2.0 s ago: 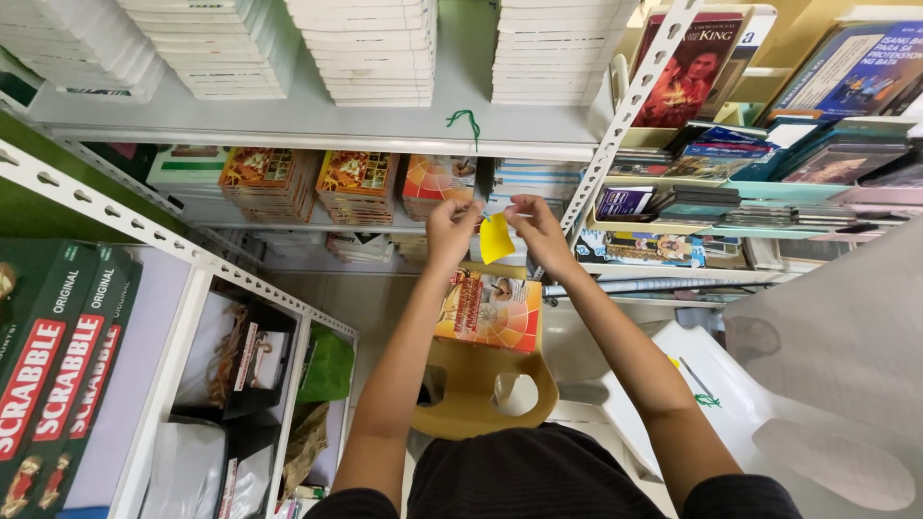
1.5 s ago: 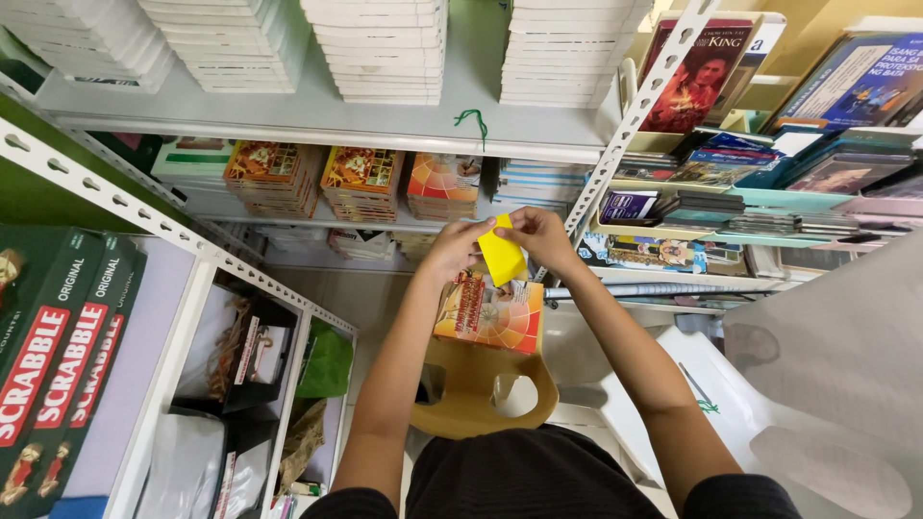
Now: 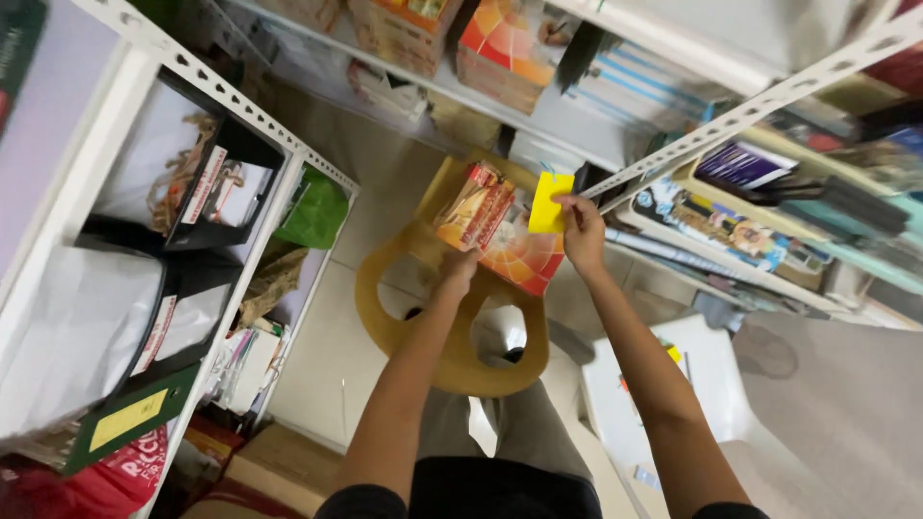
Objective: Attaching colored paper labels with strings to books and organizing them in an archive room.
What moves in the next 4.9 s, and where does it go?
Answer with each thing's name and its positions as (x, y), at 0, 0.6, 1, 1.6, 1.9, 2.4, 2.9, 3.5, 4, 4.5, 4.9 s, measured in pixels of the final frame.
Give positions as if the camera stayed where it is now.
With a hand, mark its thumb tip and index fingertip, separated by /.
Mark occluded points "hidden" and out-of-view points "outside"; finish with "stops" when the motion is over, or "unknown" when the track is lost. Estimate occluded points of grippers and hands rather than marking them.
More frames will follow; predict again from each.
yellow paper label with string: (549, 203) (552, 205) (559, 224) (571, 233) (561, 221) (551, 192) (482, 153) (471, 162) (468, 160) hidden hidden
orange textbook: (500, 228) (502, 220) (507, 205) (506, 215) (503, 220) (489, 222) (467, 222) (465, 205) (476, 204) (489, 214) (488, 225)
left hand: (477, 244)/(460, 250) (496, 240)/(454, 226) (537, 222)/(502, 183) (543, 220)/(526, 212) (489, 184)/(478, 193) (455, 186)/(458, 197) (408, 201)/(400, 200) (415, 186)/(411, 182) (423, 180)/(421, 185) (449, 214)/(464, 185) (453, 217)/(465, 188)
right hand: (563, 202)/(556, 201) (562, 214)/(558, 203) (565, 232)/(561, 227) (579, 244)/(577, 235) (564, 233)/(565, 223) (547, 210)/(552, 194) (487, 167)/(490, 148) (474, 180)/(476, 162) (469, 180)/(472, 163) (490, 189)/(500, 179) (510, 200)/(503, 200)

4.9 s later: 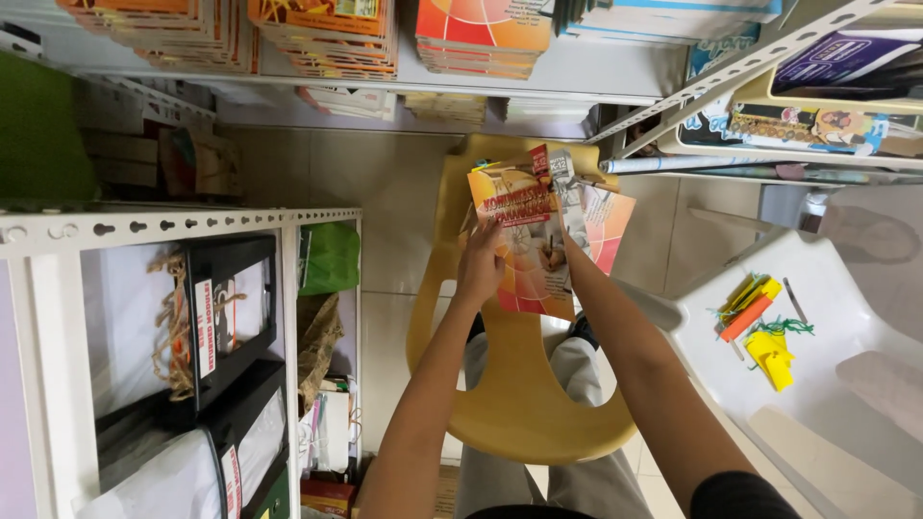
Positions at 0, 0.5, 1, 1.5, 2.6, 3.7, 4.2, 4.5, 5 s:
orange textbook: (528, 234) (529, 233) (526, 229) (514, 231) (429, 167) (473, 41) (475, 38) (473, 40) (439, 55)
left hand: (499, 256)/(501, 220) (500, 255)/(500, 219) (514, 262)/(493, 225) (507, 260)/(496, 229) (415, 291)/(402, 232) (423, 92)/(402, 68) (434, 74)/(412, 33) (429, 72)/(407, 39) (458, 129)/(453, 122)
right hand: (537, 191)/(529, 192) (542, 194)/(538, 199) (575, 212)/(580, 216) (537, 234)/(550, 228) (506, 221)/(487, 166) (522, 93)/(524, 85) (516, 71)/(542, 52) (517, 67)/(544, 52) (504, 147)/(508, 141)

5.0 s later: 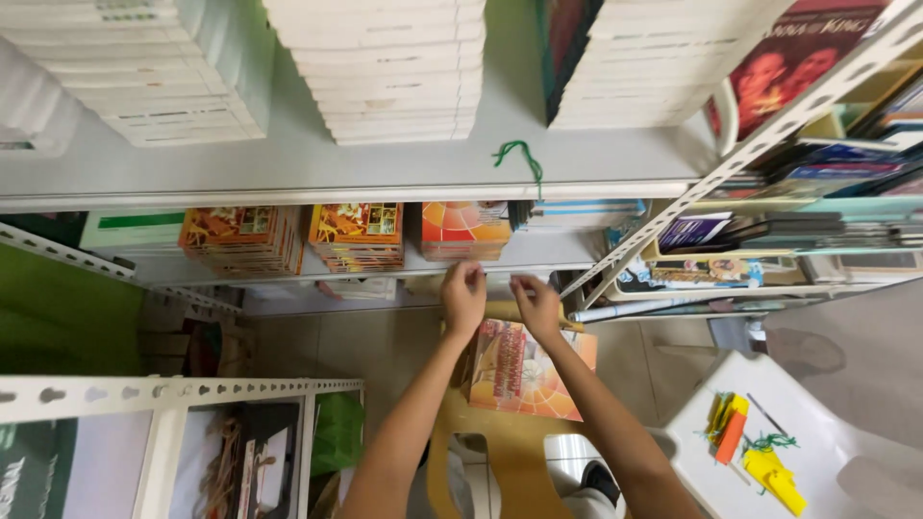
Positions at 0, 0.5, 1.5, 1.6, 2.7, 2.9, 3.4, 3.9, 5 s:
bundle of yellow and orange paper labels: (728, 425) (728, 425) (728, 425) (728, 425) (798, 453) (835, 456) (869, 457) (769, 406) (756, 424)
left hand: (481, 271)/(477, 267) (474, 359)/(468, 354) (761, 458)/(765, 443) (767, 468)/(773, 454) (741, 438)/(734, 424) (747, 442)/(742, 430) (832, 436)/(807, 442) (734, 382)/(732, 386) (752, 439)/(753, 428)
right hand: (514, 280)/(516, 276) (539, 351)/(539, 345) (810, 511)/(810, 501) outside/(813, 510) (780, 449)/(772, 449) (814, 452)/(803, 448) (843, 453)/(825, 441) (786, 412)/(772, 380) (783, 436)/(761, 400)

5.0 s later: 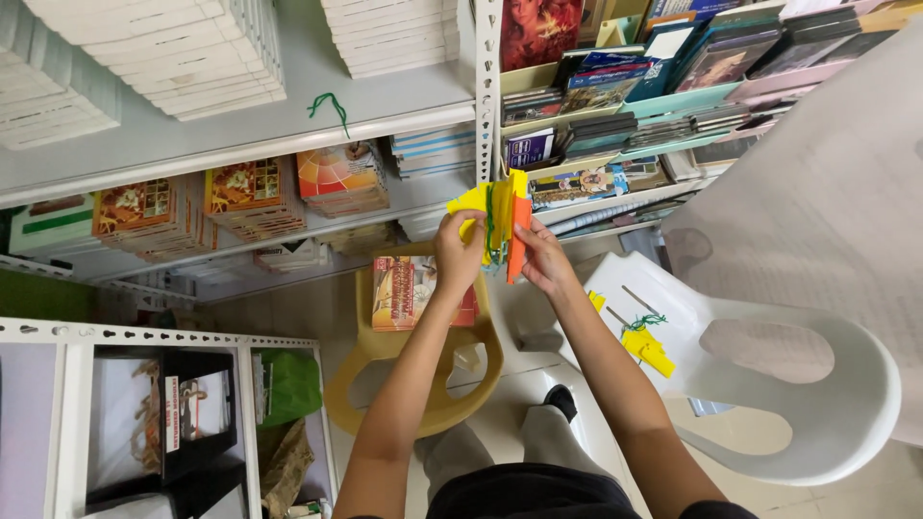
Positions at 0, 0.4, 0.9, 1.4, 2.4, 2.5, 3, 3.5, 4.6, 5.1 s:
bundle of yellow and orange paper labels: (499, 221) (499, 220) (467, 223) (466, 232) (496, 235) (511, 239) (590, 317) (660, 349) (611, 321) (611, 321)
green string: hidden hidden hidden hidden hidden (473, 197) (587, 262) (615, 304) (603, 313) (604, 318)
bunch of yellow labels with green strings: (645, 346) (645, 346) (645, 346) (645, 346) (645, 346) (645, 346) (645, 346) hidden (655, 333) (669, 328)
left hand: (479, 221)/(479, 214) (488, 229)/(481, 226) (456, 220)/(453, 222) (450, 224)/(446, 224) (475, 210)/(481, 209) (474, 199)/(473, 197) (575, 259)/(576, 262) (611, 302)/(609, 293) (600, 318)/(601, 314) (599, 324)/(601, 321)
right hand: (518, 225)/(509, 209) (516, 224)/(509, 209) (488, 224)/(486, 216) (486, 234)/(481, 222) (498, 238)/(500, 221) (514, 242)/(517, 227) (601, 318)/(602, 309) (672, 345)/(671, 345) (668, 328)/(675, 319) (681, 323)/(681, 328)

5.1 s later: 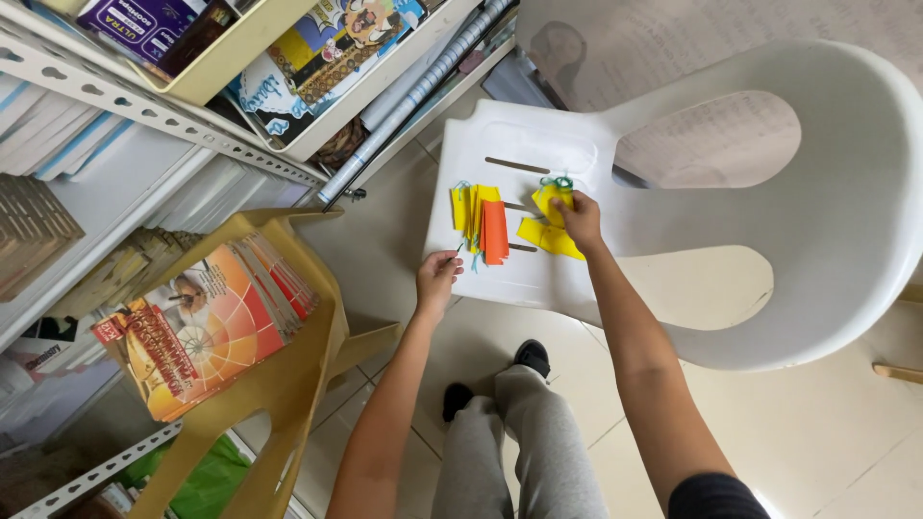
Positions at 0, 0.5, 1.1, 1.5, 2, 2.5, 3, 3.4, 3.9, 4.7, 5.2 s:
yellow paper label: (554, 239) (554, 239) (549, 245) (519, 345) hidden hidden hidden hidden hidden hidden hidden
green string: (459, 249) (463, 252) (464, 265) (431, 286) (350, 336) (92, 497) outside outside outside outside outside
bunch of yellow labels with green strings: (552, 200) (541, 205) (522, 225) stops
left hand: (456, 261)/(457, 254) (459, 262)/(460, 255) (463, 273)/(464, 266) (487, 260)/(487, 253) (378, 307)/(373, 307) outside outside outside outside outside outside
right hand: (553, 198)/(557, 204) (548, 194)/(540, 193) (556, 239)/(564, 236) (526, 255)/(530, 251) (418, 263)/(411, 249) (33, 494)/(35, 456) outside outside outside outside outside

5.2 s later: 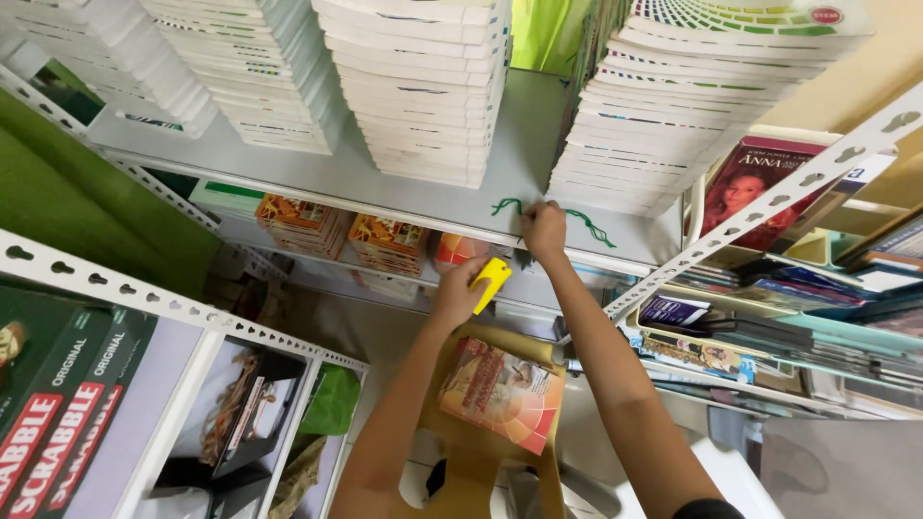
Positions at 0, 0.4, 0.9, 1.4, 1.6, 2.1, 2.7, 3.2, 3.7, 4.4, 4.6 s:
yellow paper label: (490, 283) (530, 269) hidden hidden hidden (480, 294) (440, 347) (432, 358) (480, 374) (502, 388) (499, 385)
green string: (508, 205) (519, 207) (556, 211) (631, 195) (620, 205) (518, 303) (477, 332) (460, 348) hidden hidden hidden
left hand: (488, 278)/(485, 261) (517, 268)/(539, 218) (523, 249)/(536, 216) (514, 251)/(529, 212) (514, 244)/(528, 207) (480, 288)/(467, 253) (445, 334)/(452, 326) (438, 341)/(456, 328) (483, 370)/(495, 361) (497, 377)/(507, 360) (495, 376)/(499, 357)
right hand: (527, 215)/(529, 213) (541, 220)/(541, 216) (574, 201)/(574, 197) (647, 199)/(651, 193) (633, 208)/(637, 203) (546, 295)/(536, 288) (471, 334)/(466, 318) (466, 354)/(464, 343) (513, 363)/(511, 351) (524, 370)/(526, 350) (533, 371)/(535, 350)

